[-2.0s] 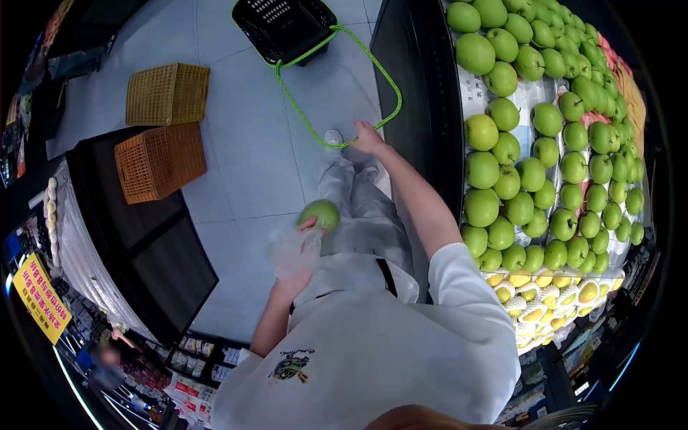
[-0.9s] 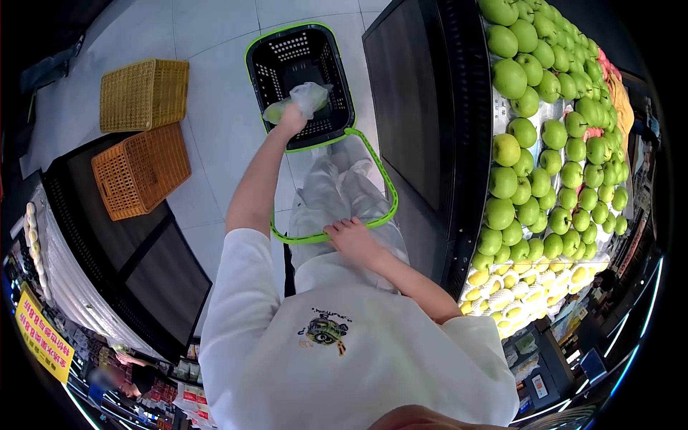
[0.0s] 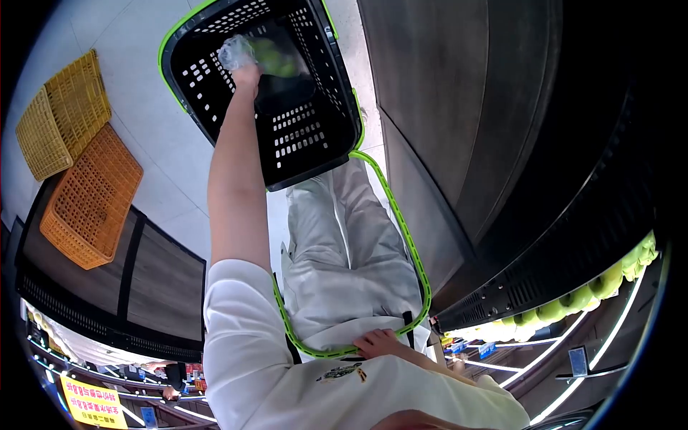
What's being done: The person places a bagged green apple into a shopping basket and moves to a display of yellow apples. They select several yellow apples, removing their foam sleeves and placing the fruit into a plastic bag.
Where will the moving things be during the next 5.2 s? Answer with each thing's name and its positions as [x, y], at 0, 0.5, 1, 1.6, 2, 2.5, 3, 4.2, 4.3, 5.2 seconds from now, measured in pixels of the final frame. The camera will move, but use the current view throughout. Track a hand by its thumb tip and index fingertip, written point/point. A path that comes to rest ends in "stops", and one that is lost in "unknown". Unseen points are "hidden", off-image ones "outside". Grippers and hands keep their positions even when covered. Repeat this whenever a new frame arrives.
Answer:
black shopping basket with green handle: [263, 86] [264, 85] [267, 89] [264, 79] [261, 147] [311, 336] [404, 367] [387, 361] [373, 355] [333, 352]
clear plastic bag of green apples: [261, 56] [259, 31] [251, 26] [260, 49] [260, 49] [260, 49] [260, 49] [260, 49] [260, 49] [334, 349]
left hand: [251, 49]/[245, 41] [253, 44]/[248, 44] [238, 25]/[234, 24] [273, 110]/[275, 109] [282, 221]/[285, 213] [337, 346]/[331, 330] [403, 340]/[380, 327] [412, 324]/[409, 310] [398, 330]/[398, 317] [353, 341]/[350, 329]
right hand: [358, 354]/[353, 342] [360, 353]/[354, 342] [360, 351]/[356, 341] [360, 351]/[352, 339] [361, 363]/[349, 355] [354, 370]/[354, 365] [443, 336]/[474, 332] [418, 336]/[429, 341] [400, 330]/[404, 329] [348, 332]/[345, 329]

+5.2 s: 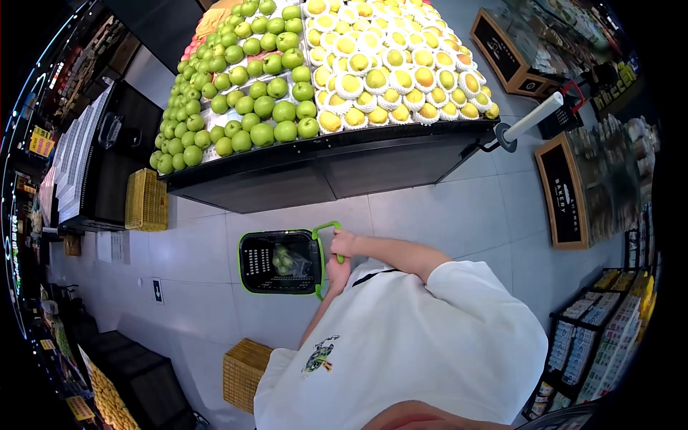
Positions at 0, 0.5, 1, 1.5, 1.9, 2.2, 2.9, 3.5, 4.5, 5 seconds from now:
black shopping basket with green handle: [282, 261] [298, 259] [299, 258] [281, 267] [277, 259] [287, 255] [303, 264] [285, 283] [268, 243] [252, 247]
clear plastic bag of green apples: [287, 261] [307, 255] [305, 252] [282, 265] [276, 260] [283, 252] [303, 264] [280, 280] [267, 237] [250, 242]
left hand: [348, 252]/[340, 251] [363, 252]/[355, 252] [371, 261]/[358, 262] [347, 297]/[346, 301] [344, 293]/[341, 295] [347, 291]/[343, 295] [327, 305]/[324, 304] [289, 305]/[288, 301] [261, 269]/[261, 268] [237, 272]/[237, 271]
right hand: [343, 254]/[341, 255] [356, 254]/[352, 255] [362, 261]/[360, 259] [349, 256]/[347, 253] [356, 247]/[356, 244] [362, 247]/[363, 243] [363, 273]/[364, 269] [333, 309]/[339, 306] [287, 300]/[297, 303] [259, 305]/[266, 309]

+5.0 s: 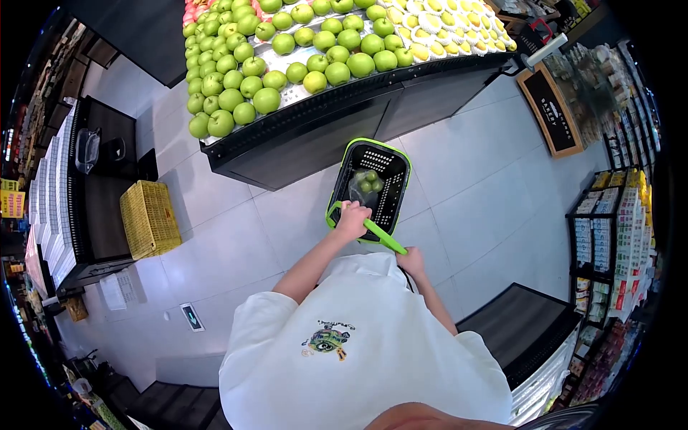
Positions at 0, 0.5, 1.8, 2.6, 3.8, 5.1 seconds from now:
black shopping basket with green handle: [371, 189] [373, 205] [340, 157] [367, 150] [437, 131] [488, 106]
clear plastic bag of green apples: [365, 185] [372, 205] [339, 157] [356, 149] [429, 130] [484, 104]
left hand: [365, 223]/[366, 221] [331, 257]/[332, 251] [283, 178]/[289, 175] [302, 186]/[308, 181] [377, 177]/[377, 178] [444, 134]/[442, 137]
right hand: [395, 252]/[400, 254] [359, 282]/[364, 283] [303, 219]/[309, 222] [315, 219]/[321, 221] [375, 180]/[377, 182] [444, 141]/[443, 147]

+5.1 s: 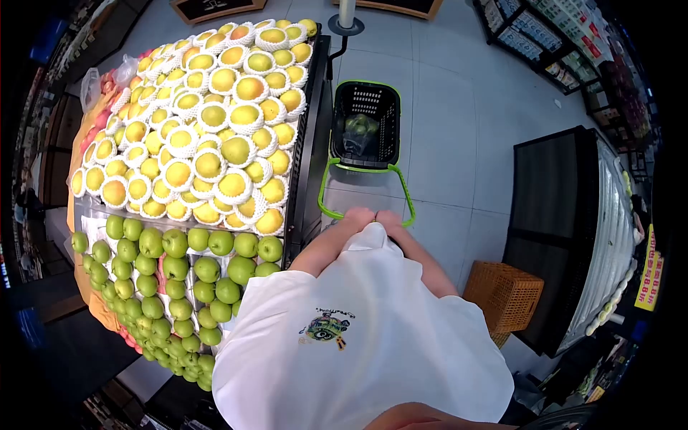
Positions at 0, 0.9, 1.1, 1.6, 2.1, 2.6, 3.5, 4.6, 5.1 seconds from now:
black shopping basket with green handle: [365, 126] [376, 83] [376, 80] [375, 75] [369, 66] [364, 62] [383, 45] [402, 19] [399, 14]
clear plastic bag of green apples: [360, 129] [372, 87] [373, 84] [370, 80] [360, 74] [354, 68] [380, 50] [401, 23] [396, 16]
left hand: [369, 223]/[369, 222] [379, 155]/[376, 153] [378, 148]/[376, 149] [372, 141]/[370, 140] [374, 127]/[374, 126] [356, 127]/[353, 124] [402, 121]/[400, 126] [461, 34]/[465, 48] [441, 19]/[443, 33]
right hand: [374, 221]/[377, 220] [384, 154]/[385, 154] [384, 149]/[384, 148] [378, 134]/[377, 134] [381, 124]/[381, 123] [379, 120]/[380, 122] [426, 106]/[424, 106] [465, 29]/[467, 24] [444, 6]/[446, 4]

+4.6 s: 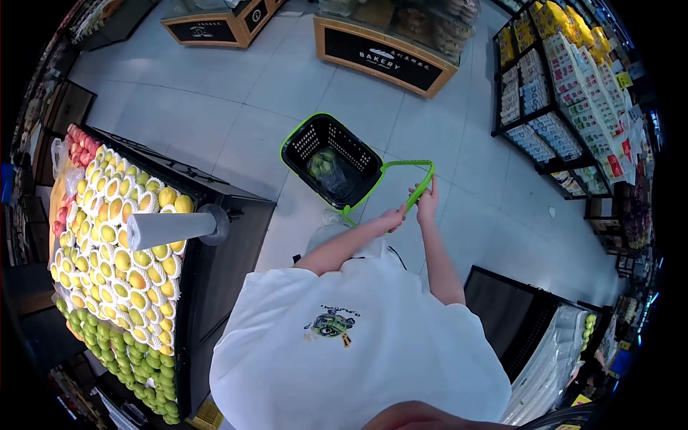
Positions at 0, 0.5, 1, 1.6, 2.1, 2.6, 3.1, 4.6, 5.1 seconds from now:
black shopping basket with green handle: [331, 161] [332, 148] [340, 127] [331, 107] [284, 104] [249, 103] [221, 99] [142, 112] [133, 114]
clear plastic bag of green apples: [326, 169] [325, 151] [336, 130] [333, 112] [284, 108] [248, 108] [223, 104] [143, 115] [134, 118]
left hand: [406, 202]/[403, 221] [388, 169]/[384, 188] [397, 156]/[395, 172] [406, 134]/[401, 149] [368, 124]/[366, 139] [314, 100]/[319, 116] [289, 89]/[296, 104] [182, 136]/[182, 138] [172, 130]/[172, 132]
right hand: [421, 189]/[431, 175] [410, 138]/[419, 131] [402, 125]/[402, 114] [404, 103]/[401, 95] [362, 93]/[357, 88] [303, 72]/[301, 68] [281, 63]/[278, 60] [177, 114]/[180, 115] [173, 115]/[175, 113]

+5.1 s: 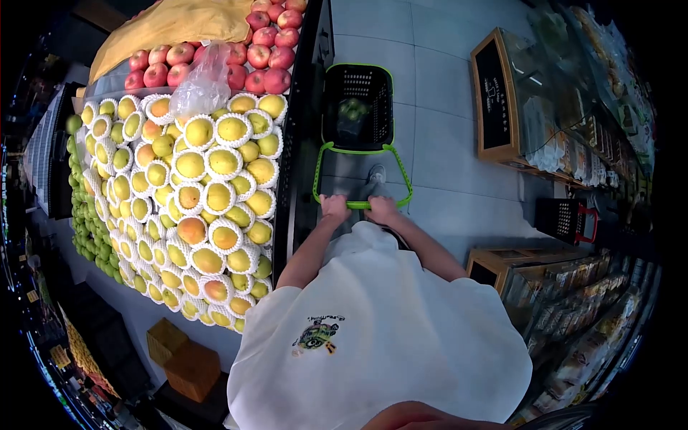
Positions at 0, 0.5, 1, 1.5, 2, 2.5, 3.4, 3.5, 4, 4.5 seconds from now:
black shopping basket with green handle: [358, 107] [368, 74] [373, 57] [366, 52] [348, 50] [334, 48] [340, 36] [340, 37] [343, 34] [341, 26]
clear plastic bag of green apples: [351, 114] [366, 80] [370, 65] [351, 77] stops
left hand: [345, 210]/[344, 206] [344, 161]/[343, 161] [366, 143]/[361, 134] [332, 162]/[333, 166] [320, 172]/[321, 174] [318, 168]/[321, 171] [320, 131]/[322, 135] [320, 135]/[322, 139] [323, 156]/[326, 160] [322, 149]/[324, 152]
right hand: [366, 212]/[369, 205] [369, 166]/[373, 163] [378, 138]/[383, 134] [379, 66]/[384, 60] [372, 58]/[374, 50] [360, 92]/[351, 84] [349, 52]/[357, 52] [350, 45]/[358, 46] [350, 29]/[358, 31] [338, 33]/[346, 33]

